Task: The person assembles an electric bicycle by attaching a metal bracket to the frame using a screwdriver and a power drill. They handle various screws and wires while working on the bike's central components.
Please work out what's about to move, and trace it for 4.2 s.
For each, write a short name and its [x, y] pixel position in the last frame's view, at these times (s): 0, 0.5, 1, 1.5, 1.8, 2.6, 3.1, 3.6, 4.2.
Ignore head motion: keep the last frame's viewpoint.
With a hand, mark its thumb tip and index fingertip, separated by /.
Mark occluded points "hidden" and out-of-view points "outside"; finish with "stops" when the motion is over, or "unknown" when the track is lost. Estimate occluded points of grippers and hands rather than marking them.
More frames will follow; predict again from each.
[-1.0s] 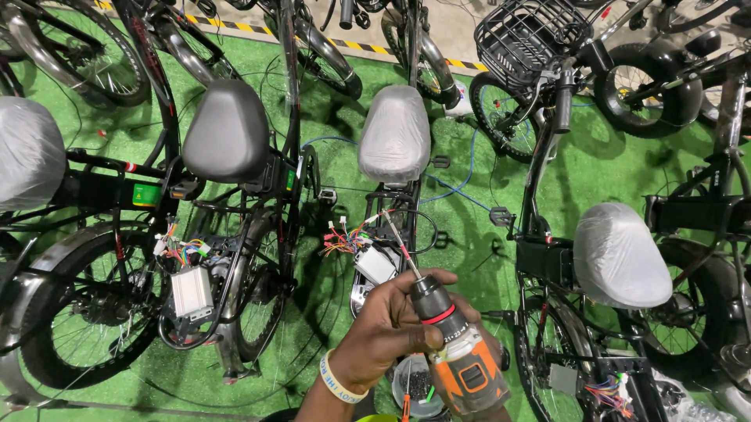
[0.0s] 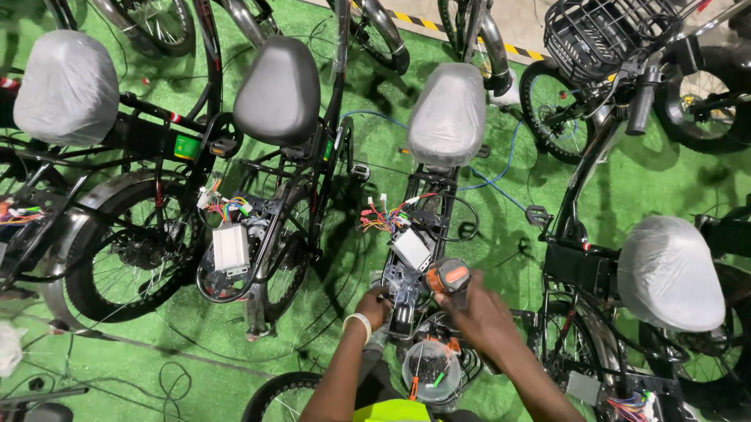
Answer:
orange and black cordless drill: [449, 282] [422, 279] [419, 280] [411, 265] [406, 272] [444, 266] [502, 317] [529, 397] outside
left hand: [387, 302]/[389, 290] [383, 314]/[398, 288] [387, 315]/[398, 289] [395, 312]/[399, 290] [405, 312]/[402, 291] [398, 308]/[402, 290] [381, 317]/[385, 314] [457, 377]/[453, 374] outside
right hand: [438, 300]/[462, 283] [412, 298]/[438, 275] [413, 300]/[435, 282] [410, 296]/[427, 260] [405, 302]/[424, 265] [429, 286]/[444, 266] [488, 318]/[487, 312] [517, 393]/[502, 398] outside

